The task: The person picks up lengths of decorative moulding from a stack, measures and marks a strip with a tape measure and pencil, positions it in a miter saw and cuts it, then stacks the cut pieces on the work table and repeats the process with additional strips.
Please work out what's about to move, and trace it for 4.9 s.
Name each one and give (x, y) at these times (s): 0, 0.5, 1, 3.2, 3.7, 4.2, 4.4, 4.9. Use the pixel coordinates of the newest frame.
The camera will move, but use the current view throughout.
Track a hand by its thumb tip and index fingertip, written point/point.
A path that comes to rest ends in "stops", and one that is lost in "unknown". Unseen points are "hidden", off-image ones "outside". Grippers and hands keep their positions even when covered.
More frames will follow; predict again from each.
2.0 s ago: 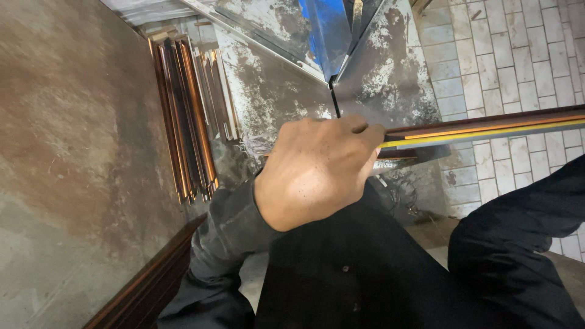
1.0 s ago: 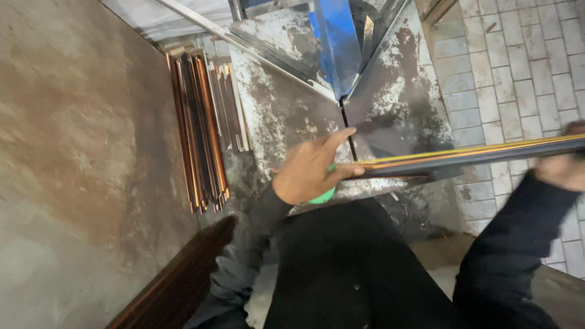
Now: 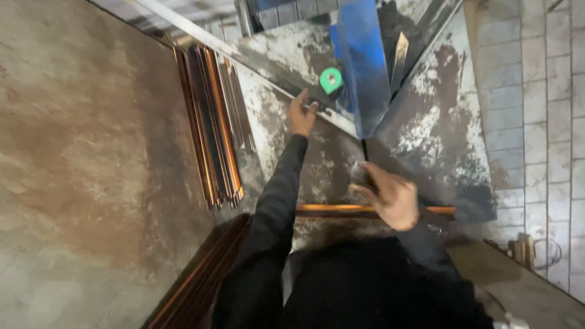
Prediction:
brown and orange moulding strip: (367, 178) (371, 217) (376, 206) hidden hidden hidden (326, 203) (326, 203)
pale wooden stop block: hidden hidden hidden outside outside outside outside (136, 12)
left hand: (319, 96)/(311, 83) (268, 282)/(269, 275) (266, 282)/(263, 274) unknown
right hand: (357, 188)/(368, 165) (302, 209)/(289, 194) (304, 184)/(296, 172) (120, 7)/outside outside outside (127, 10)/outside (176, 40)/(168, 19)

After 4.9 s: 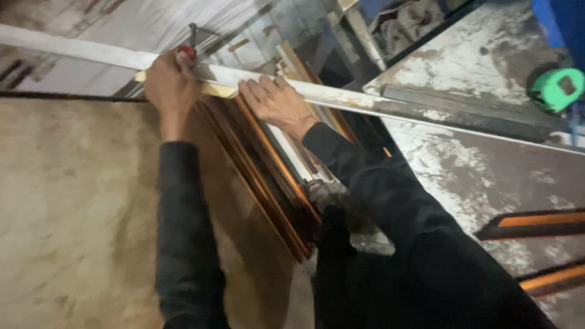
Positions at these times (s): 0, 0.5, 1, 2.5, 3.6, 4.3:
brown and orange moulding strip: (539, 224) (539, 224) (539, 224) (547, 201) (507, 149) (497, 150)
red C-clamp: (187, 51) (189, 55) (229, 59) (409, 67) stops
pale wooden stop block: (197, 86) (202, 90) (286, 115) (389, 124) (365, 114) (380, 122)
left hand: (183, 48)/(185, 53) (185, 49)/(179, 55) (222, 63)/(226, 68) (409, 136)/(418, 126) (381, 127)/(390, 113) (400, 130)/(406, 112)
right hand: (255, 100)/(239, 78) (231, 99)/(213, 76) (336, 133)/(321, 114) (516, 211)/(517, 188) (504, 161)/(519, 145) (501, 161)/(513, 144)

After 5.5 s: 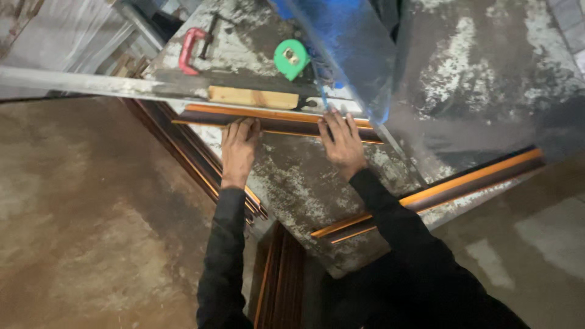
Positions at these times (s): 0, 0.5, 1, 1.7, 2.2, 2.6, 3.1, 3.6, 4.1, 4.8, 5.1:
brown and orange moulding strip: (279, 122) (283, 127) (288, 131) (286, 133) (286, 134) stops
left hand: (260, 135)/(262, 120) (304, 141)/(309, 128) (309, 142)/(311, 133) (315, 145)/(319, 136) (317, 147)/(317, 140) (318, 147)/(319, 140) (318, 146)/(316, 139) (316, 150)/(316, 143) stops
right hand: (328, 138)/(323, 119) (325, 143)/(326, 124) (328, 145)/(328, 125) (335, 150)/(333, 129) (335, 147)/(333, 131) (334, 148)/(333, 134) (334, 149)/(332, 135) (333, 150)/(332, 138) stops

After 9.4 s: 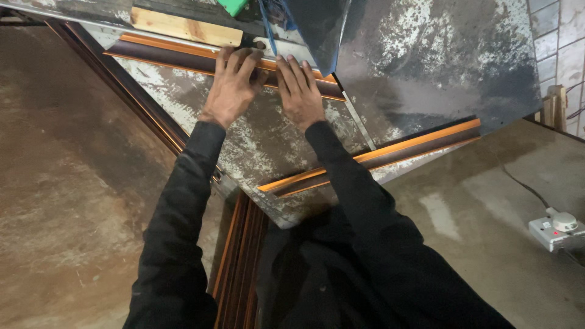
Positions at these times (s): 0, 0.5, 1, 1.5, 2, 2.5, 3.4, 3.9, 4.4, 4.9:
brown and orange moulding strip: (225, 65) (225, 63) (225, 63) (223, 62) (224, 62) (225, 61) (244, 65) (242, 68) (233, 67) (235, 70)
left hand: (262, 82)/(259, 72) (259, 82)/(261, 73) (259, 83)/(262, 72) (259, 81)/(258, 72) (258, 78)/(260, 71) (257, 81)/(259, 68) (275, 77)/(271, 73) (276, 65)/(276, 51) (270, 67)/(272, 51) (273, 68)/(273, 51)
right hand: (280, 83)/(278, 66) (280, 83)/(278, 65) (280, 82)/(279, 67) (281, 82)/(278, 64) (279, 80)/(275, 63) (282, 85)/(280, 68) (279, 82)/(274, 57) (192, 80)/(177, 49) (193, 58)/(180, 33) (193, 63)/(183, 35)

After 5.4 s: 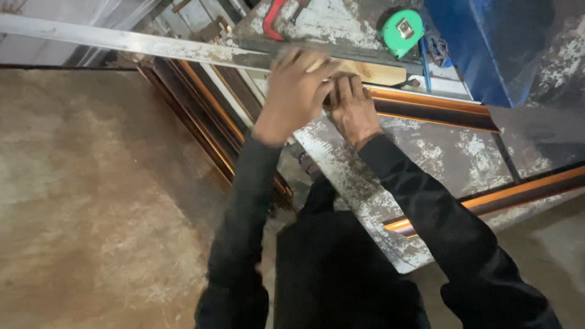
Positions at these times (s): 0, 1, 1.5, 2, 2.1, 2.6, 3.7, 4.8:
brown and orange moulding strip: (393, 104) (384, 102) (383, 102) (381, 101) (381, 100) (380, 101) (381, 102) (373, 101)
pale wooden stop block: (356, 69) (291, 28) (225, 70) (236, 71) (236, 71) (239, 73) (244, 75) (246, 74)
left hand: (324, 102)/(331, 85) (284, 48)/(285, 21) (242, 78)/(258, 62) (248, 77)/(263, 61) (249, 78)/(262, 62) (258, 87)/(264, 72) (259, 85)/(263, 81) (258, 78)/(272, 67)

